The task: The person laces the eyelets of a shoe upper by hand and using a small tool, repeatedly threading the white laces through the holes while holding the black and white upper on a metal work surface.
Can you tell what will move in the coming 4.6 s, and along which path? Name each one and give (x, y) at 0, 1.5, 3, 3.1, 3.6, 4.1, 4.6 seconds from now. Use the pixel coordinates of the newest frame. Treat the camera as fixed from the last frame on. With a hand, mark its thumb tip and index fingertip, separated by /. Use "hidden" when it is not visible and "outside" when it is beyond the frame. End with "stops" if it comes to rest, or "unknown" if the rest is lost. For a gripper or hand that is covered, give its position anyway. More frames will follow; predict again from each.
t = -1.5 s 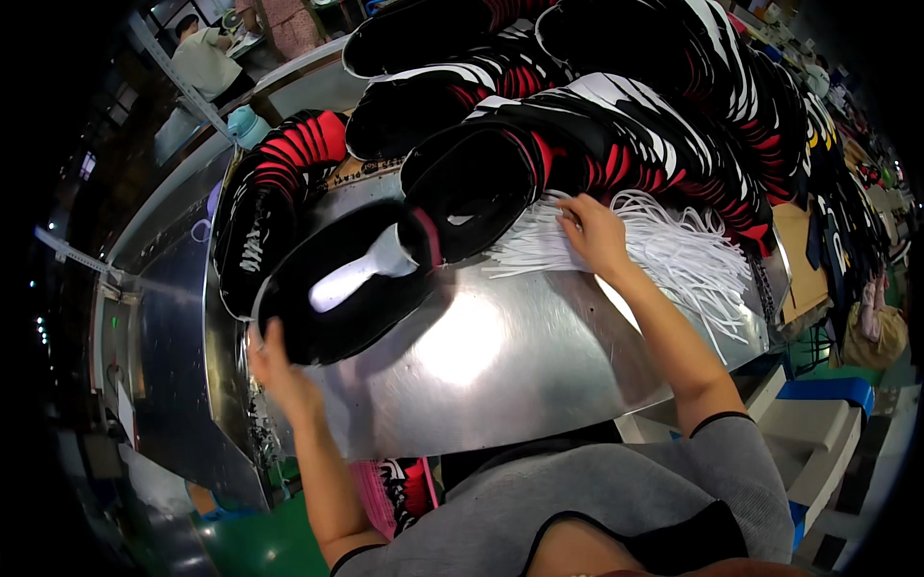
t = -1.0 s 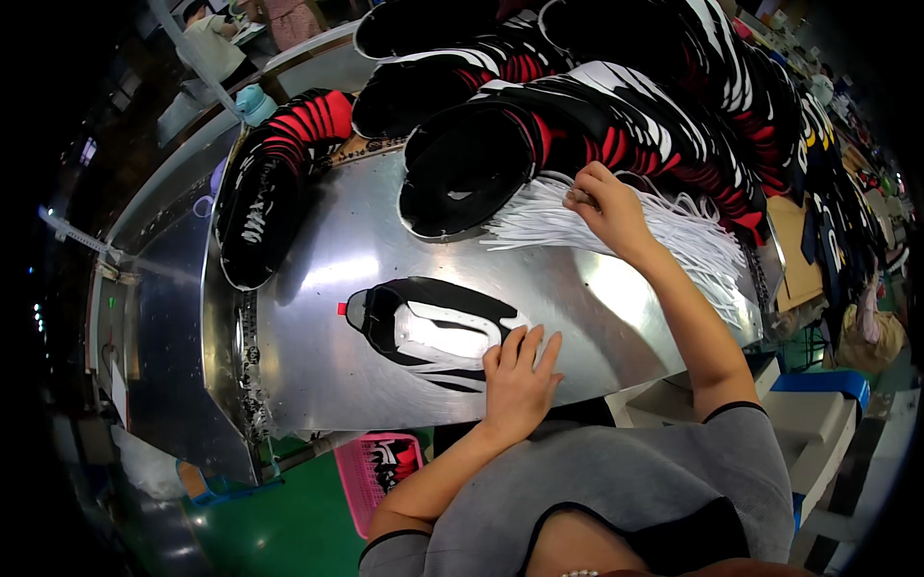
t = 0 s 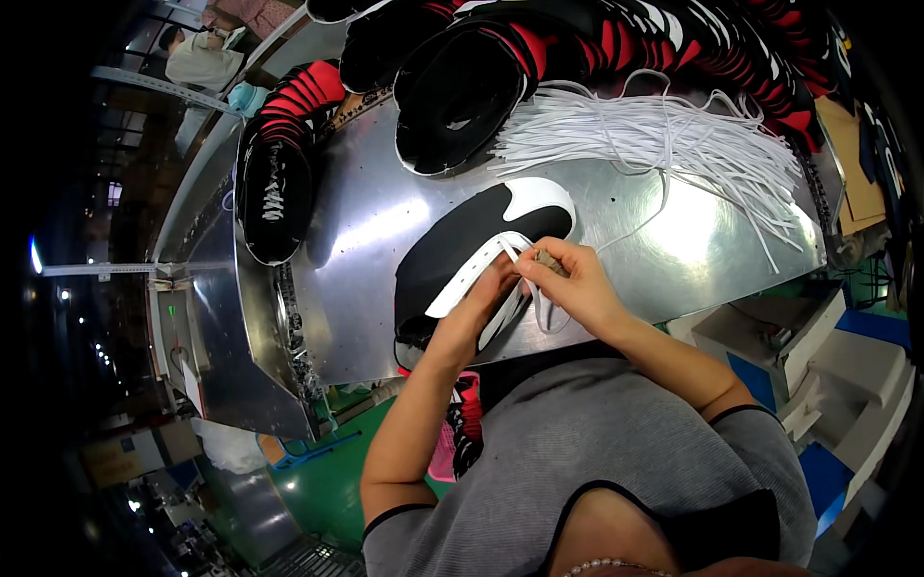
black and white shoe upper: (476, 267) (493, 295) (449, 285) (442, 285) (331, 244) (475, 273) (475, 276)
white shoelace: (546, 296) (615, 247) (530, 275) (526, 281) (436, 282) (550, 267) (537, 277)
small lacing hook tool: (547, 261) hidden (548, 190) (547, 240) (559, 331) (578, 274) (532, 218)
left hand: (484, 262)/(513, 253) (517, 288)/(516, 266) (484, 318)/(478, 303) (478, 309)/(471, 301) (345, 284)/(339, 277) (498, 297)/(489, 287) (523, 276)/(500, 287)
right hand: (522, 264)/(520, 273) (512, 289)/(514, 263) (517, 207)/(526, 199) (515, 248)/(525, 243) (555, 342)/(558, 334) (552, 290)/(574, 303) (514, 226)/(519, 235)

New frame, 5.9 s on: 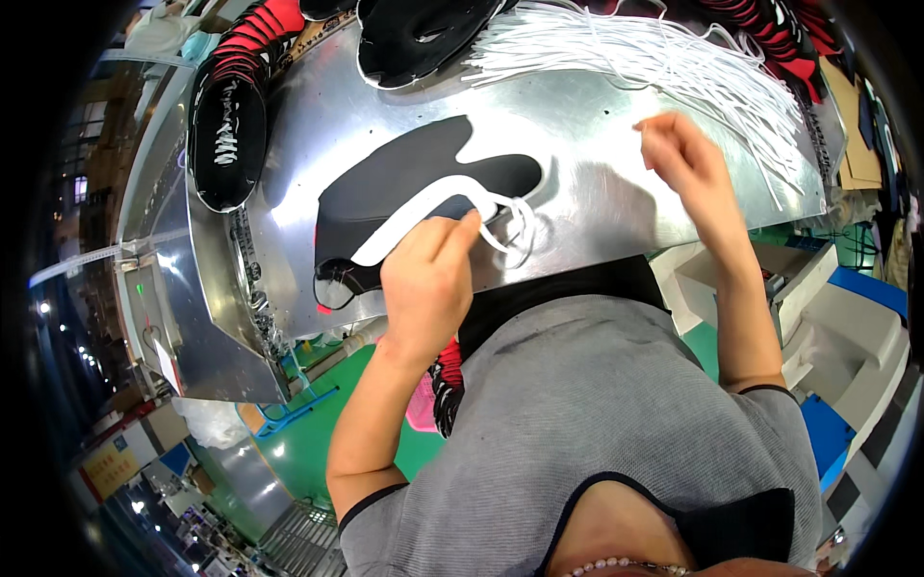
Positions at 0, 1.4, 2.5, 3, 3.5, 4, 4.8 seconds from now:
black and white shoe upper: (426, 202) (443, 182) (518, 163) (497, 168) (498, 169) (501, 173) (498, 204)
white shoelace: (511, 228) (472, 217) (546, 172) (545, 190) (544, 205) (553, 204) (568, 253)
small lacing hook tool: hidden (577, 140) (614, 148) (589, 139) (560, 157) (582, 164) hidden
left hand: (465, 246)/(483, 218) (396, 193)/(393, 193) (517, 127)/(513, 121) (502, 165)/(484, 197) (529, 152)/(531, 169) (528, 169)/(526, 173) (536, 211)/(545, 205)
right hand: (629, 151)/(622, 142) (532, 158)/(559, 138) (570, 154)/(568, 146) (554, 148)/(555, 124) (543, 169)/(549, 131) (571, 171)/(568, 162) (546, 203)/(543, 165)

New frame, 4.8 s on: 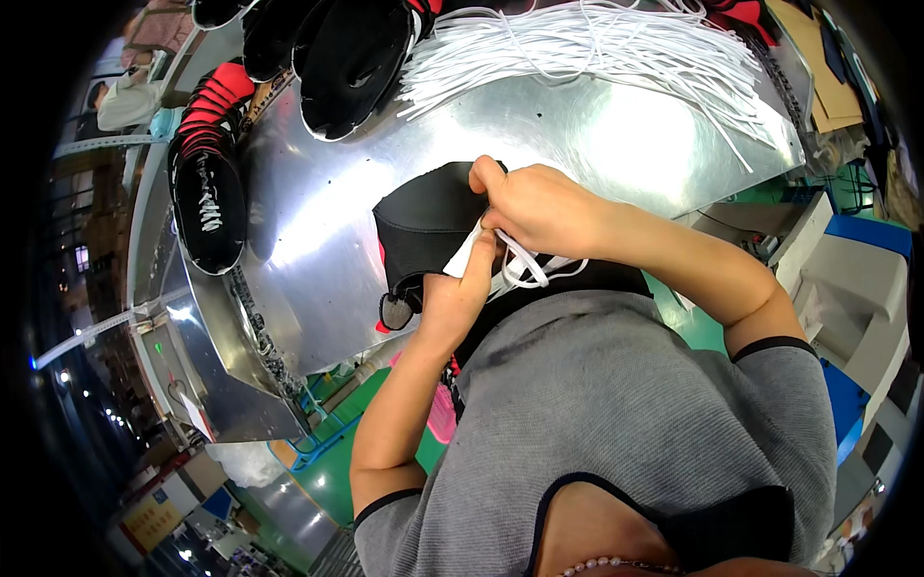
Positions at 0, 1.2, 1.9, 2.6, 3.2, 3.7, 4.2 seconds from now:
black and white shoe upper: (448, 231) (464, 222) (466, 213) (468, 213) (462, 209) (460, 221) (460, 226)
white shoelace: (523, 264) (466, 224) (489, 225) (489, 228) (481, 227) (495, 247) (499, 218)
small lacing hook tool: hidden hidden (520, 244) (514, 248) (506, 239) (490, 226) (501, 147)
left hand: (482, 231)/(495, 221) (397, 294)/(384, 285) (485, 253)/(460, 242) (494, 263)/(483, 253) (485, 269)/(487, 261) (492, 272)/(488, 272) (503, 277)/(445, 209)
right hand: (493, 220)/(483, 184) (472, 147)/(476, 135) (523, 250)/(520, 230) (518, 256)/(517, 228) (502, 257)/(490, 238) (492, 239)/(481, 223) (480, 168)/(469, 152)

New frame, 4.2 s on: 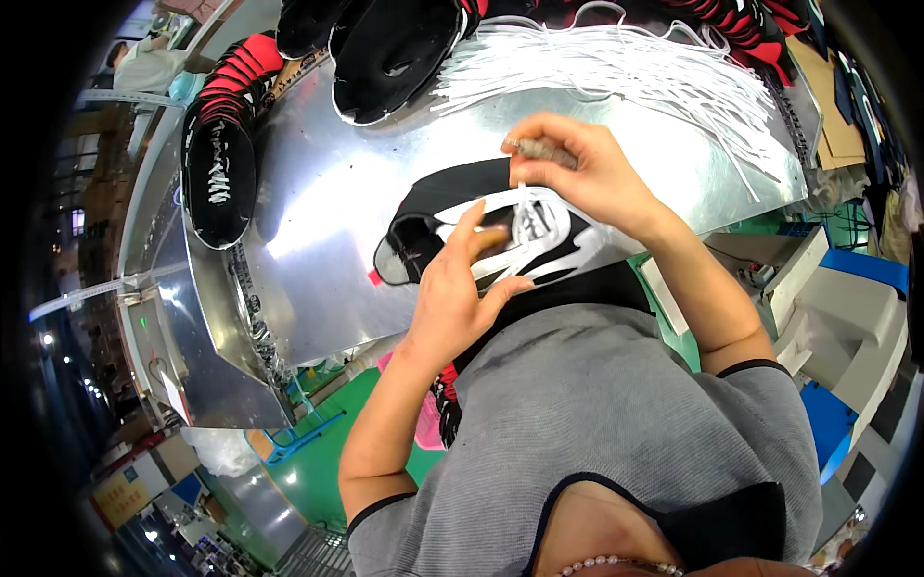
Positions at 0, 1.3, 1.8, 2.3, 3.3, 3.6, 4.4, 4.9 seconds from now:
black and white shoe upper: (488, 224) (470, 224) (475, 226) (483, 224) (487, 228) (474, 202) (471, 179) (463, 177)
white shoelace: (530, 219) (511, 247) (513, 250) (516, 249) (515, 230) (527, 219) (525, 194) (526, 217)
small lacing hook tool: (540, 151) (514, 211) (512, 214) (528, 207) (557, 196) (596, 301) (569, 223) (588, 279)
left hand: (522, 279)/(477, 204) (478, 231)/(462, 208) (483, 237)/(464, 213) (477, 244)/(467, 208) (489, 277)/(459, 231) (508, 247)/(488, 234) (516, 236)/(515, 214) (493, 221)/(491, 202)
right hand: (517, 168)/(508, 151) (512, 223)/(517, 213) (516, 226)/(518, 211) (526, 221)/(520, 203) (548, 213)/(543, 189) (597, 302)/(584, 292) (538, 237)/(539, 229) (563, 299)/(556, 291)

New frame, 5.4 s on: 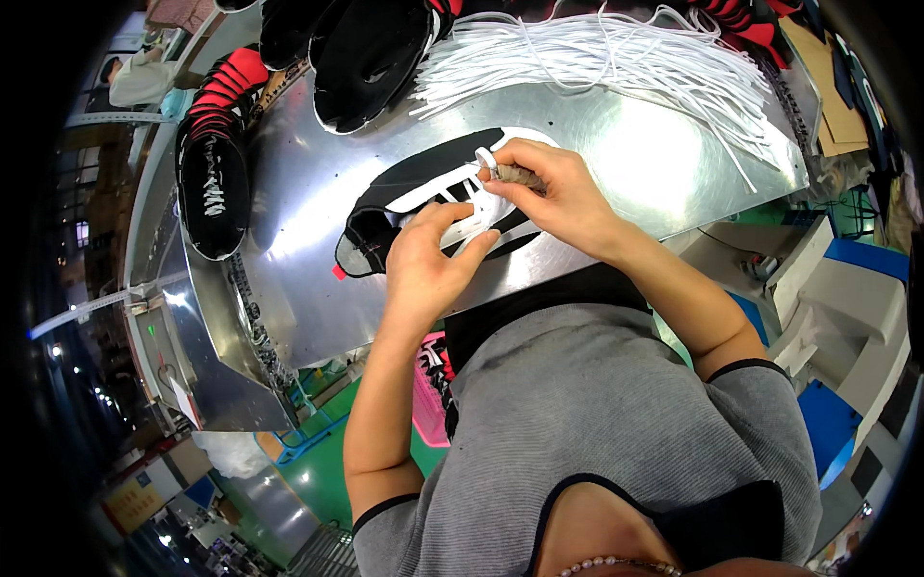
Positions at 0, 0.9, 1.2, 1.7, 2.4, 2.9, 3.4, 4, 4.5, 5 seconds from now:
black and white shoe upper: (440, 199) (455, 199) (444, 208) (440, 218) (449, 220) (462, 220) (447, 230) stops
white shoelace: (479, 190) (488, 185) (464, 213) (469, 248) (487, 242) (494, 231) (485, 239) (498, 236) (492, 248) (486, 231)
small lacing hook tool: (513, 175) (526, 223) (496, 219) (495, 209) (493, 194) (546, 193) (484, 183) (505, 207) (505, 190) (505, 174)
left hand: (489, 236)/(470, 215) (494, 232)/(473, 225) (484, 238)/(471, 230) (474, 260)/(473, 254) (488, 263)/(484, 254) (491, 257)/(468, 214) (470, 219)/(446, 194) (470, 223)/(446, 200) (458, 236)/(443, 201) (474, 248)/(461, 214)
right hand: (493, 187)/(491, 177) (528, 225)/(535, 220) (494, 226)/(500, 209) (496, 245)/(485, 226) (480, 222)/(471, 198) (517, 225)/(509, 202) (468, 202)/(466, 189) (504, 215)/(513, 202) (488, 220)/(487, 204) (485, 181)/(482, 165)

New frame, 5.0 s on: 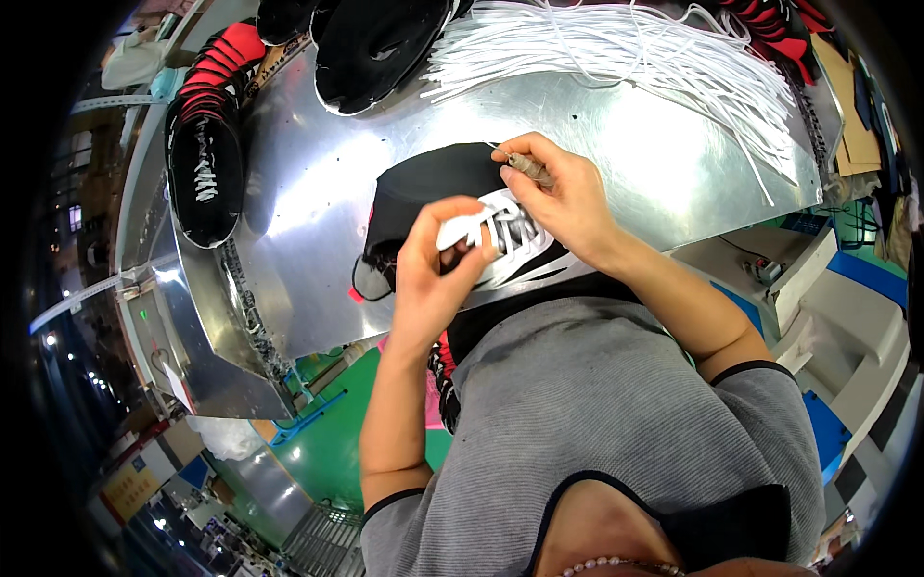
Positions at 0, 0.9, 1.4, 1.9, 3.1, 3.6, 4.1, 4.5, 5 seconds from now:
black and white shoe upper: (462, 219) (479, 202) (481, 208) (477, 207) (485, 195) (497, 210) (491, 229) (444, 277) (207, 206)
white shoelace: (502, 228) (507, 211) (513, 213) (507, 207) (507, 186) (520, 201) (526, 226) (487, 261) (208, 219)
small lacing hook tool: (525, 167) (516, 265) (547, 247) (556, 247) (543, 237) (579, 180) (561, 134) (508, 168) (581, 33)
left hand: (489, 245)/(476, 208) (459, 194)/(458, 167) (496, 263)/(483, 245) (504, 248)/(487, 233) (506, 246)/(498, 225) (520, 257)/(509, 234) (509, 279)/(496, 249) (407, 332)/(431, 294) (234, 155)/(214, 164)
right hand: (504, 174)/(501, 156) (505, 275)/(497, 264) (513, 254)/(519, 251) (536, 255)/(545, 237) (543, 242)/(553, 232) (581, 191)/(579, 179) (558, 144)/(554, 132) (509, 174)/(493, 172) (560, 30)/(569, 28)

